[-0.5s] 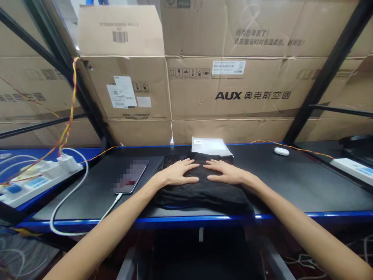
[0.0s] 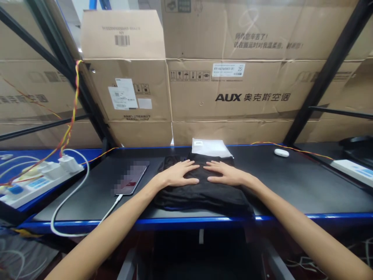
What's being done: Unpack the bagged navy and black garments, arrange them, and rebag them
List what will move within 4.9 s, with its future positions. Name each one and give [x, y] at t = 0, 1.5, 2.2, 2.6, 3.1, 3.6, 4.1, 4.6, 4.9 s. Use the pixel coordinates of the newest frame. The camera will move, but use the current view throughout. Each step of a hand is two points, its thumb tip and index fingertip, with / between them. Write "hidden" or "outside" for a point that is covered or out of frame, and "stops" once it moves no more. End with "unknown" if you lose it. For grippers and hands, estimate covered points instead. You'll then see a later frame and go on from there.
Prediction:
left hand: [198, 183]/[199, 167] [198, 183]/[199, 166] [190, 161]/[192, 153] [191, 157]/[192, 153] [183, 162]/[190, 164] [182, 173]/[187, 167] [175, 181]/[175, 182] [178, 166]/[178, 166] [171, 163]/[162, 161]

